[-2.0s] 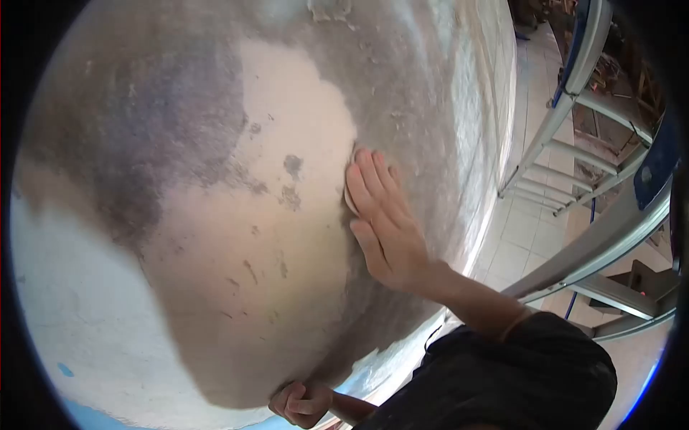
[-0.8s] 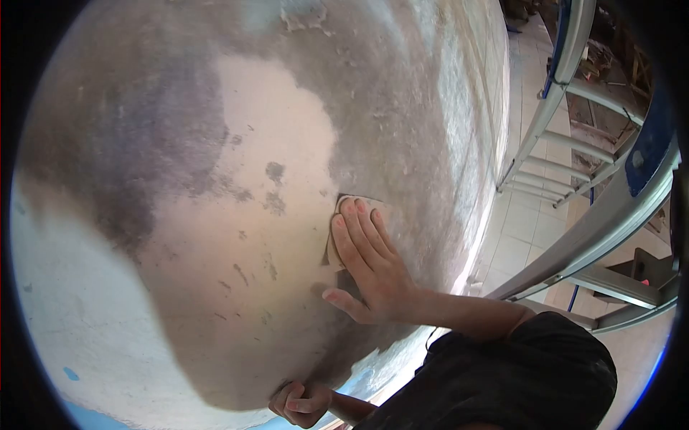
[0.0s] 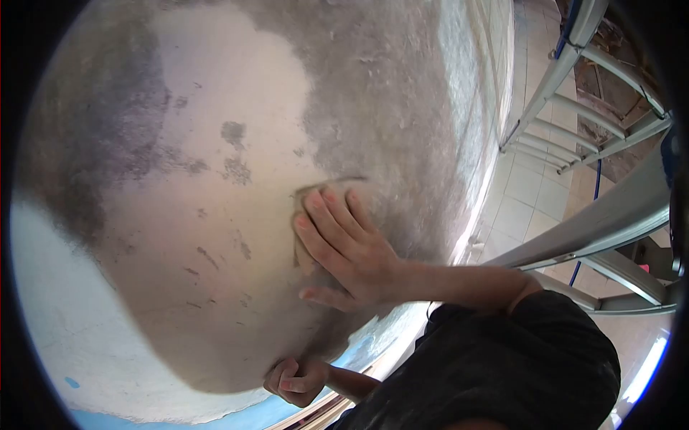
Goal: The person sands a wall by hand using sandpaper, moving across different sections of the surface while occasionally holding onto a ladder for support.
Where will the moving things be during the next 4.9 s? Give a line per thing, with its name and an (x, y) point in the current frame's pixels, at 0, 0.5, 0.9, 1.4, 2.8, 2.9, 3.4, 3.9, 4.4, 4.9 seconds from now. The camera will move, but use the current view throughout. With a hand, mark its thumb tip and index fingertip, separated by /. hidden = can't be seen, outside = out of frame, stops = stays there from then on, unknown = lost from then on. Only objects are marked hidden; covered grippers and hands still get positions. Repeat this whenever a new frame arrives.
folded sandpaper sheet: (328, 218) (300, 192) (308, 189) (305, 170) (323, 185) (308, 166) (341, 235) (356, 248) (334, 212) (335, 237)
right hand: (304, 297)/(297, 220) (286, 279)/(263, 196) (293, 263)/(276, 183) (284, 230)/(292, 134) (310, 241)/(316, 155) (296, 231)/(304, 134) (327, 285)/(333, 215) (341, 291)/(343, 232) (322, 276)/(324, 200) (324, 298)/(324, 226)

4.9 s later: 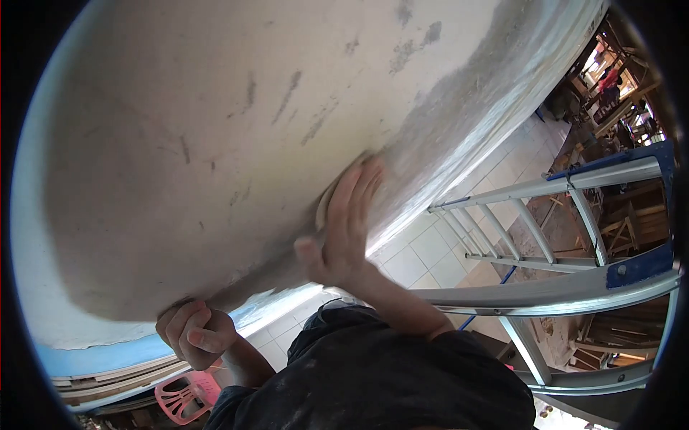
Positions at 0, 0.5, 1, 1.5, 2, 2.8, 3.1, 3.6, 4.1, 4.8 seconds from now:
folded sandpaper sheet: (346, 189) (334, 215) (369, 161) (349, 196) (329, 222) (442, 91) (474, 72) (468, 81) (513, 57) (509, 52)
right hand: (290, 245)/(339, 171) (290, 253)/(335, 191) (305, 220)/(363, 144) (295, 241)/(346, 173) (286, 258)/(314, 204) (354, 130)/(437, 51) (381, 80)/(475, 17) (423, 102)/(464, 52) (476, 63)/(507, 32) (482, 72)/(502, 32)

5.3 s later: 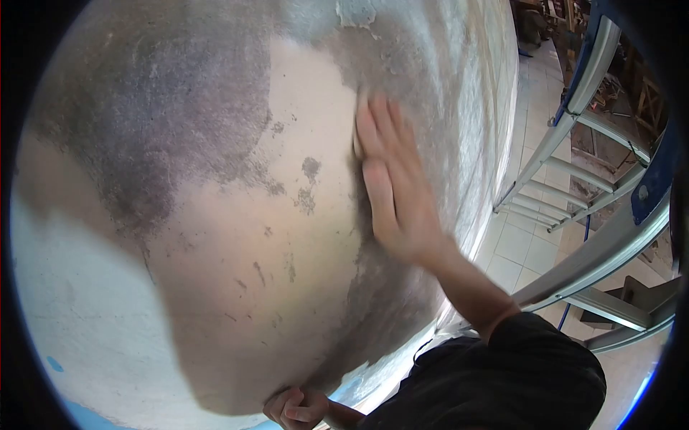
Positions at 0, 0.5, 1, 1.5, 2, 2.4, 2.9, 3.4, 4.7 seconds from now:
folded sandpaper sheet: (377, 127) (376, 196) (377, 120) (372, 146) (381, 199) (387, 202) (394, 261) (427, 289) (443, 249)
left hand: (287, 410)/(297, 394) (289, 415)/(295, 397) (284, 408)/(296, 395) (286, 407)/(299, 394) (286, 406)/(298, 394) (286, 407)/(296, 392) (325, 385)/(334, 379) (427, 307)/(418, 291) (302, 388)/(286, 388)
right hand: (370, 164)/(363, 108) (363, 229)/(360, 176) (355, 168)/(360, 104) (345, 190)/(349, 123) (352, 230)/(357, 169) (353, 243)/(372, 170) (409, 286)/(393, 258) (441, 284)/(438, 265) (449, 244)/(435, 238)

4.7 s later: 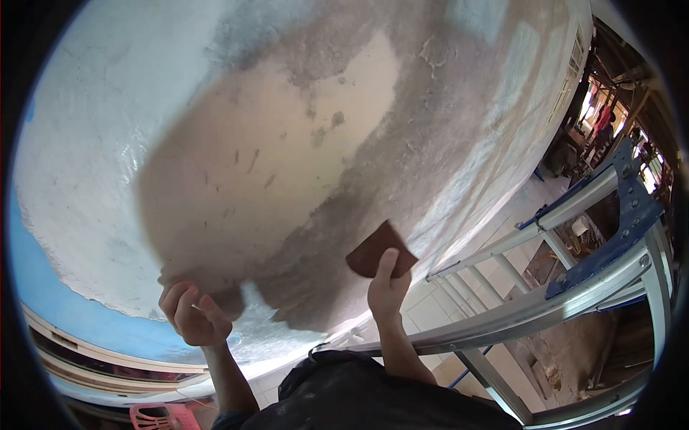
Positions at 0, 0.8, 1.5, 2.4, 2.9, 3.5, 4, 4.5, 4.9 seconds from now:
folded sandpaper sheet: (381, 252) (367, 68) (372, 64) (384, 46) (344, 112) (365, 67) (363, 76) (346, 118) (350, 105)
left hand: (204, 296)/(193, 287) (197, 313)/(188, 299) (193, 319)/(192, 304) (190, 313)/(190, 301) (190, 313)/(191, 301) unknown
right hand: (388, 249)/(378, 242) (351, 85)/(375, 46) (352, 87)/(378, 48) (360, 70)/(389, 30) (329, 131)/(352, 86) (334, 104)/(364, 57) (328, 103)/(363, 58) (311, 144)/(346, 98) (316, 132)/(349, 86)

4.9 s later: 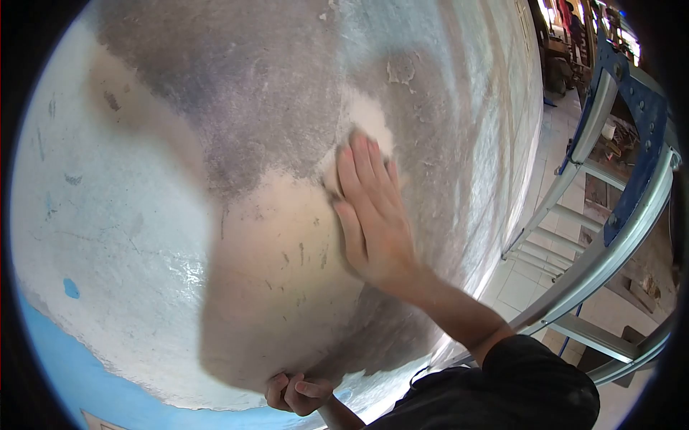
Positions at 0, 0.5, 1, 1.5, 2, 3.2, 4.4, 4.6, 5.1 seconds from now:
folded sandpaper sheet: (353, 167) (361, 200) (360, 187) (353, 157) (344, 169) (336, 207) (352, 127) (338, 170) (367, 136)
right hand: (337, 205)/(344, 151) (346, 224)/(349, 177) (346, 223)/(352, 172) (317, 214)/(343, 138) (309, 224)/(332, 148) (309, 263)/(330, 184) (305, 195)/(351, 113) (297, 224)/(339, 130) (323, 193)/(372, 112)

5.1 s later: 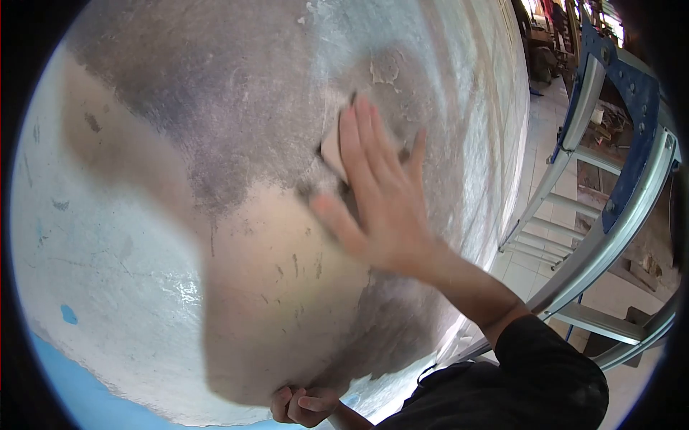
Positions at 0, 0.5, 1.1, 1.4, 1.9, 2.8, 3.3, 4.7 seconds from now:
folded sandpaper sheet: (353, 140) (362, 101) (358, 138) (354, 149) (329, 76) (352, 138) (347, 120) (340, 197)
right hand: (312, 201)/(357, 115) (316, 154)/(366, 80) (349, 172)/(353, 115) (344, 184)/(348, 126) (321, 124)/(329, 61) (338, 175)/(333, 120) (343, 162)/(335, 108) (336, 234)/(335, 180)

